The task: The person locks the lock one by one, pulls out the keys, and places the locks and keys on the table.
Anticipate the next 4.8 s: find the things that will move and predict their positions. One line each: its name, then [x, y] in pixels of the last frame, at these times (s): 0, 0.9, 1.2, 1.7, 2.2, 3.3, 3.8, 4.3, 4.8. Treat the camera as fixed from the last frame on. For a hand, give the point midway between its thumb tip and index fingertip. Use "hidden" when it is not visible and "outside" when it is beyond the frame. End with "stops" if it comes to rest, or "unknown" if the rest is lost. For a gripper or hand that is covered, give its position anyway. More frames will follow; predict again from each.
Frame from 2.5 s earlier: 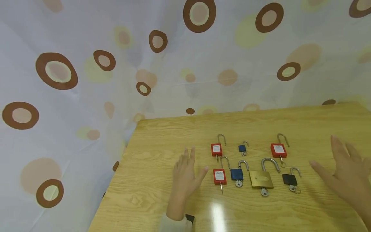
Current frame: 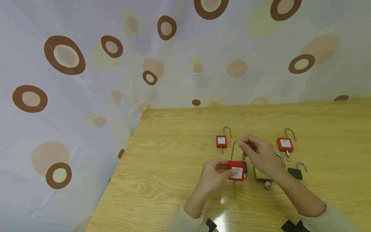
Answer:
red padlock with white label: [236, 170] [238, 167] [233, 159] [233, 158] [232, 159] [233, 160] [226, 153] [223, 168] [224, 169]
key of the red padlock: [235, 184] [238, 180] [236, 173] [236, 172] [233, 174] [234, 175] [230, 184] [230, 198] [227, 199]
left hand: [236, 165] [237, 159] [234, 152] [233, 152] [232, 152] [233, 154] [227, 148] [223, 162] [224, 164]
right hand: [241, 144] [245, 146] [240, 166] [237, 173] [235, 174] [236, 177] [233, 187] [231, 200] [229, 200]

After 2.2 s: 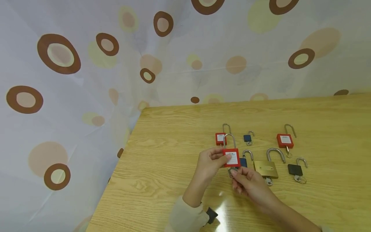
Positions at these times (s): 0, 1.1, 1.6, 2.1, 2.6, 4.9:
red padlock with white label: [231, 157] [232, 157] [224, 150] [221, 165] [224, 166] [228, 156]
key of the red padlock: [232, 172] [234, 173] [230, 182] [230, 195] [227, 196] hidden
left hand: [231, 150] [232, 151] [227, 146] [223, 160] [224, 162] [249, 164]
right hand: [235, 172] [236, 175] [233, 185] [231, 197] [229, 198] [248, 154]

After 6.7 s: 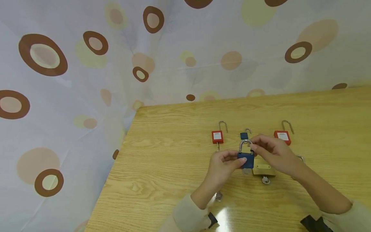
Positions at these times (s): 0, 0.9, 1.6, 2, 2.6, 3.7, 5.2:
larger blue padlock: [246, 160] [254, 167] [251, 169] [242, 157] [244, 157] [243, 169] [241, 159]
silver key of the blue padlock: [247, 171] [246, 175] [246, 177] [241, 167] [242, 166] [241, 191] [239, 195]
left hand: [246, 155] [246, 159] [247, 158] [240, 149] [240, 147] [245, 164] [252, 161]
right hand: [252, 145] [247, 148] [246, 150] [252, 151] [244, 164] [244, 191] unknown

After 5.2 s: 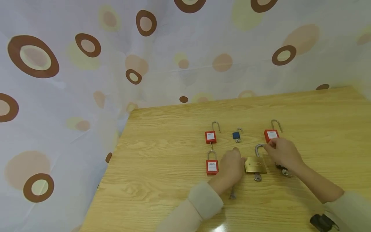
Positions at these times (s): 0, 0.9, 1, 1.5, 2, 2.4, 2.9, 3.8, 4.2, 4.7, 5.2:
large brass padlock: [255, 165] [256, 163] [256, 163] [260, 158] [260, 164] [259, 162] [258, 161] [256, 162] [263, 164] [267, 168] [266, 164]
silver key of the brass padlock: [257, 177] [258, 178] [258, 178] [256, 172] [258, 180] [258, 178] [254, 177] [256, 180] [263, 181] [266, 186] [264, 181]
left hand: [244, 159] [253, 165] [254, 165] [258, 158] [259, 163] [258, 161] [255, 161] [256, 161] [262, 163] [260, 171] [265, 166]

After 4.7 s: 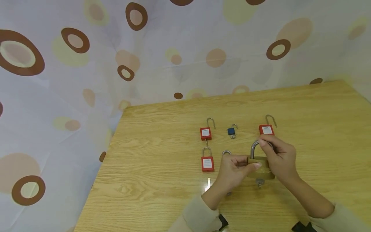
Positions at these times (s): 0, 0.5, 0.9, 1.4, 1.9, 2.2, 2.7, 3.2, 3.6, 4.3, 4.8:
large brass padlock: [261, 167] [263, 160] [250, 153] [254, 159] [260, 167] [257, 155] [259, 151] [256, 150] [263, 161] [266, 161] [266, 162]
silver key of the brass padlock: [260, 182] [259, 178] [257, 178] [255, 178] [253, 178] [250, 169] [253, 168] [250, 184] [247, 188] stops
left hand: [255, 167] [260, 162] [257, 157] [257, 158] [253, 156] [247, 148] [249, 146] [248, 147] [253, 154] [253, 158] [251, 159]
right hand: [260, 139] [258, 140] [256, 135] [253, 139] [257, 145] [251, 166] [252, 166] [250, 186] [248, 188] [252, 191] [254, 191]

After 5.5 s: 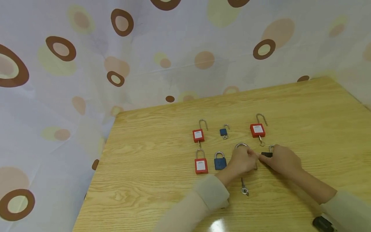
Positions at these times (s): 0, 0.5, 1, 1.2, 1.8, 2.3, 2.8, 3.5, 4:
black padlock: [267, 155] [272, 155] [258, 161] [258, 160] [252, 160] [247, 161] [244, 150] [252, 149] [258, 147]
black padlock's key with ring: hidden hidden [262, 171] [262, 173] [254, 170] [251, 170] [249, 161] [255, 161] [260, 179]
left hand: [258, 154] [272, 152] [268, 157] [269, 159] [261, 155] [258, 153] [254, 145] [259, 144] [261, 143]
right hand: [267, 158] [269, 157] [266, 149] [263, 148] [258, 147] [252, 149] [259, 150] [255, 163] [261, 180]

